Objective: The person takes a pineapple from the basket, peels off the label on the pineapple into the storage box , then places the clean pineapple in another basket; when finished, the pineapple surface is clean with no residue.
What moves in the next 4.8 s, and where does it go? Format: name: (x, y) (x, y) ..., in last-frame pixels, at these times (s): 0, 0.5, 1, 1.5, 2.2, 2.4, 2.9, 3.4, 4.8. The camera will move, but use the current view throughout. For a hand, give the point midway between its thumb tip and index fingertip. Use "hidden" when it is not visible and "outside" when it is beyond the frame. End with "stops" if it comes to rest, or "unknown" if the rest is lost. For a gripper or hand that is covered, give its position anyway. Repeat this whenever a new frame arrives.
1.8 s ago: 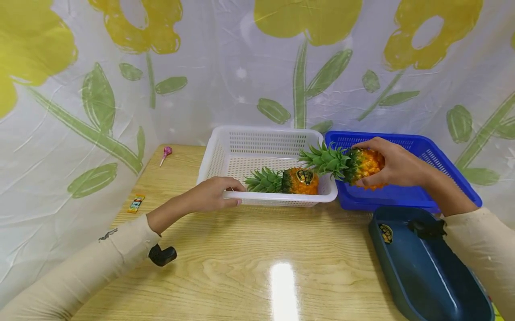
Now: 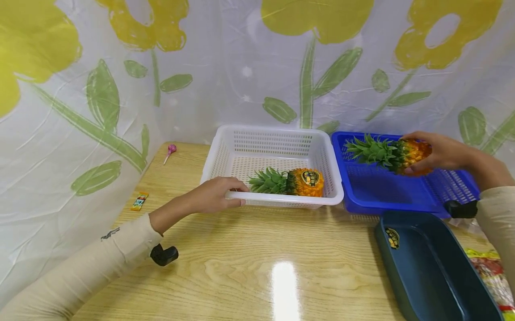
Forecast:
small pineapple: (399, 155) (395, 161) (388, 164) (385, 164) (384, 167) (384, 166) (387, 170) stops
right hand: (394, 154) (391, 159) (383, 164) (381, 165) (383, 166) (382, 165) (384, 164) (381, 159) (355, 156)

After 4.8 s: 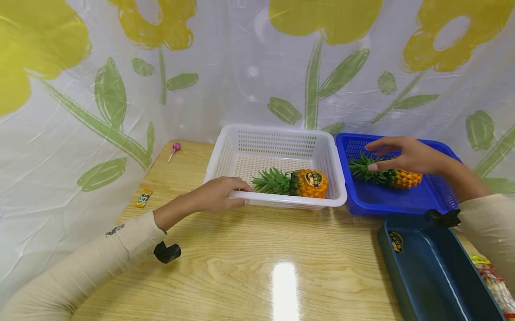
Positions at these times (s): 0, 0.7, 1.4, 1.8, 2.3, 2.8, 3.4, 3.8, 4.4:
left hand: (245, 198) (244, 197) (230, 177) (221, 169) (217, 171) (218, 171) (221, 176) stops
right hand: (360, 158) (327, 161) (311, 162) (307, 164) (302, 166) (298, 167) (296, 169) (290, 174) (288, 180)

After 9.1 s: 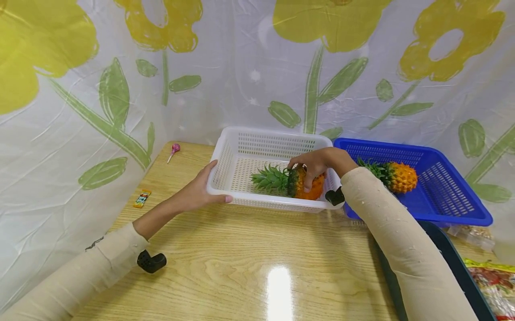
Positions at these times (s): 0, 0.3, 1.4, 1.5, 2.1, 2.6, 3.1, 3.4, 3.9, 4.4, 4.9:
pineapple with a label: (293, 182) (292, 180) (290, 176) (290, 176) (292, 174) (295, 169) (298, 171) (299, 180) (296, 202) (291, 224) (288, 238)
right hand: (289, 179) (289, 178) (287, 173) (287, 172) (290, 171) (294, 167) (297, 169) (298, 177) (297, 199) (290, 220) (288, 235)

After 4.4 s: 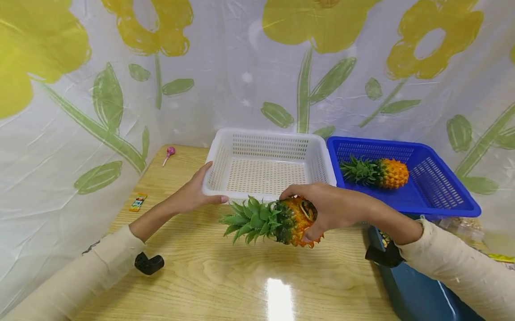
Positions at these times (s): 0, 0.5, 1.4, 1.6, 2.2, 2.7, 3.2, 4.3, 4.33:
pineapple with a label: (285, 221) (282, 235) (284, 244) (284, 246) (284, 246) stops
right hand: (284, 217) (282, 232) (284, 240) (285, 241) (284, 241) (282, 242) stops

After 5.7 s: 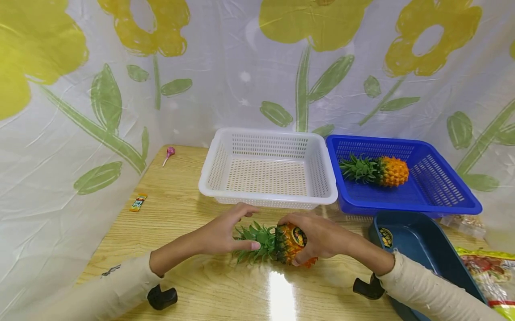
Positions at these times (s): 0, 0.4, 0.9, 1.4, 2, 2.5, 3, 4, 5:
left hand: (255, 225) (258, 232) (257, 240) stops
right hand: (279, 241) (279, 241) (278, 241) (278, 241) (277, 240) (277, 234) (283, 229) (296, 225) (297, 227)

